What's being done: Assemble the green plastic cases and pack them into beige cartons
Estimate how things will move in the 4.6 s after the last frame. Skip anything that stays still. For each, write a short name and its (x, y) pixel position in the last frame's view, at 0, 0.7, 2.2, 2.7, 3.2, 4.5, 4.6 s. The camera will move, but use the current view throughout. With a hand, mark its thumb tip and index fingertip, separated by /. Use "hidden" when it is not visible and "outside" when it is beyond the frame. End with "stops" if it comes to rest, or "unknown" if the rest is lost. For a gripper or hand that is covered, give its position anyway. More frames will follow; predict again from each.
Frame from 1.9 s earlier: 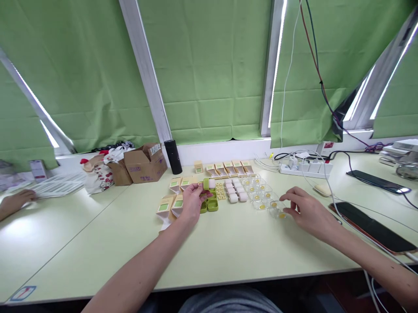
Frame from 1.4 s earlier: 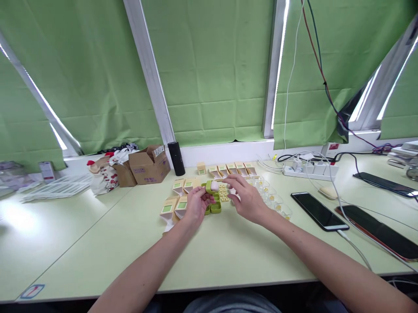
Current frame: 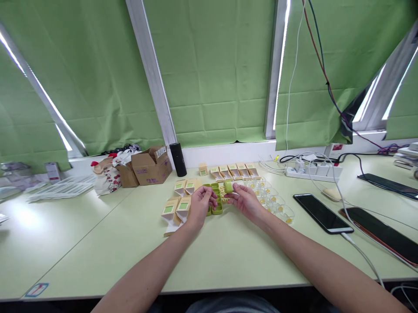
white plastic insert: (229, 187) (232, 189) (226, 195) (226, 196) (224, 194) (232, 185) (233, 183)
left hand: (215, 187)/(212, 194) (219, 188)/(214, 192) (223, 195)/(224, 188) (222, 196)/(223, 188) (219, 196)/(223, 189) (223, 193)/(218, 184) (221, 192)/(216, 182)
right hand: (232, 184)/(231, 188) (229, 190)/(234, 187) (227, 199)/(223, 189) (228, 198)/(220, 190) (226, 197)/(218, 190) (232, 185)/(231, 183) (236, 182)/(233, 182)

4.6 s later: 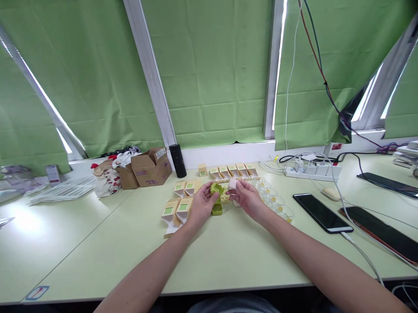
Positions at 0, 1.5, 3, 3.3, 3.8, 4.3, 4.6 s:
white plastic insert: (233, 183) (239, 179) (249, 206) (249, 207) hidden hidden hidden
left hand: (220, 193)/(215, 183) (216, 192)/(210, 181) (217, 194)/(212, 183) (219, 195)/(212, 184) (221, 197)/(213, 185) (226, 198)/(217, 191) (228, 200)/(219, 194)
right hand: (235, 182)/(232, 182) (233, 184)/(235, 174) (260, 208)/(249, 206) (255, 207)/(247, 199) (223, 199)/(222, 186) (224, 201)/(225, 186) (226, 202)/(225, 188)

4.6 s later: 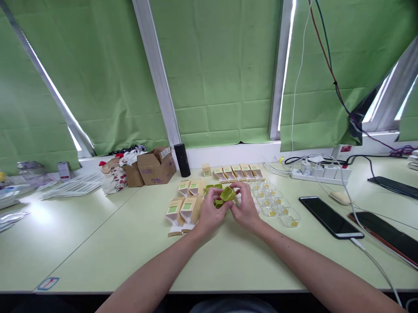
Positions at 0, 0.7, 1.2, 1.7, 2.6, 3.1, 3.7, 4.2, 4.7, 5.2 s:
left hand: (232, 200)/(224, 194) (228, 195)/(223, 192) (226, 194)/(221, 193) (226, 197)/(223, 191) (225, 197)/(225, 196) (225, 198)/(224, 199) (226, 199)/(224, 201) (226, 198)/(225, 193) (225, 199)/(223, 188) (227, 201)/(226, 188)
right hand: (231, 202)/(230, 188) (230, 202)/(230, 189) (227, 202)/(230, 189) (228, 201)/(229, 189) (228, 204)/(227, 189) (227, 205)/(226, 192) (228, 206)/(225, 192) (230, 198)/(226, 187) (232, 198)/(232, 180) (234, 200)/(228, 188)

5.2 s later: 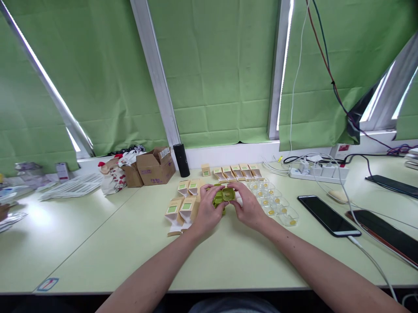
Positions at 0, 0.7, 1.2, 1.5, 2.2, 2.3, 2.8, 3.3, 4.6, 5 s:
green plastic case: (228, 195) (225, 197) (225, 199) (226, 199) (226, 197) (226, 197) (226, 197) (225, 194) (220, 188) (217, 186)
left hand: (226, 201)/(225, 187) (225, 201)/(228, 190) (226, 202)/(230, 192) (225, 201)/(230, 191) (224, 200)/(229, 190) (224, 200)/(229, 189) (223, 199)/(228, 189) (220, 197)/(224, 187) (219, 194)/(216, 181) (217, 188)/(214, 185)
right hand: (233, 200)/(227, 188) (234, 195)/(228, 196) (235, 195)/(229, 199) (235, 195)/(231, 201) (234, 196)/(230, 201) (234, 196)/(230, 201) (233, 196)/(230, 202) (233, 196)/(230, 202) (235, 205)/(234, 207) (231, 204)/(230, 204)

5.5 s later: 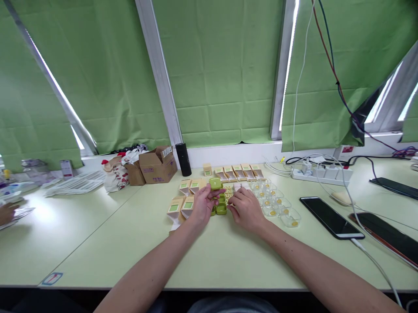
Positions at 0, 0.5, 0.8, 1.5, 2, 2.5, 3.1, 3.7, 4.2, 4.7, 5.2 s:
green plastic case: (216, 183) (218, 185) (224, 197) (224, 219) stops
small pale yellow plastic piece: (230, 205) (232, 201) (236, 197) (235, 199) (234, 198) (235, 198) (234, 197) (233, 195) hidden hidden hidden
beige carton: (208, 170) (208, 170) (208, 170) (208, 170) (208, 170) (208, 170) (208, 170) (210, 168) (209, 161) (238, 195) (244, 211)
left hand: (213, 182)/(214, 189) (219, 184)/(215, 194) (223, 202)/(224, 209) (221, 224)/(217, 234) (220, 224)/(217, 231) (206, 194)/(208, 199) (205, 173)/(203, 163) (211, 175)/(208, 167) (207, 164)/(205, 157) (231, 199)/(228, 191) (234, 211)/(236, 198)
right hand: (229, 205)/(230, 207) (232, 201)/(232, 204) (237, 195)/(235, 199) (235, 198)/(234, 202) (235, 199)/(233, 202) (235, 197)/(234, 200) (235, 198)/(232, 198) (234, 196)/(231, 196) (241, 190)/(235, 181) (254, 186)/(248, 175) (260, 205)/(243, 189)

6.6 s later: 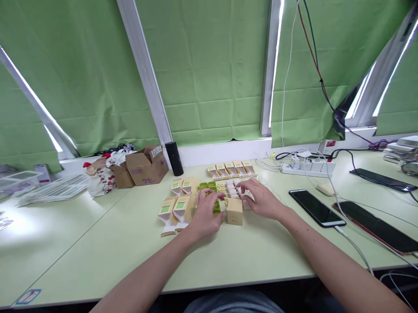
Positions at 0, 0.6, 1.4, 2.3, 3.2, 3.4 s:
beige carton: (234, 211) (236, 212) (224, 192) (219, 191) stops
left hand: (222, 213)/(226, 199) (233, 222)/(230, 203) (222, 200)/(219, 191) (217, 200)/(222, 193) (216, 200)/(216, 189) (216, 199)/(217, 192)
right hand: (248, 197)/(237, 189) (250, 192)/(239, 186) (232, 196)/(231, 186) (227, 201)/(223, 185) (236, 185)/(235, 176) (240, 182)/(237, 173)

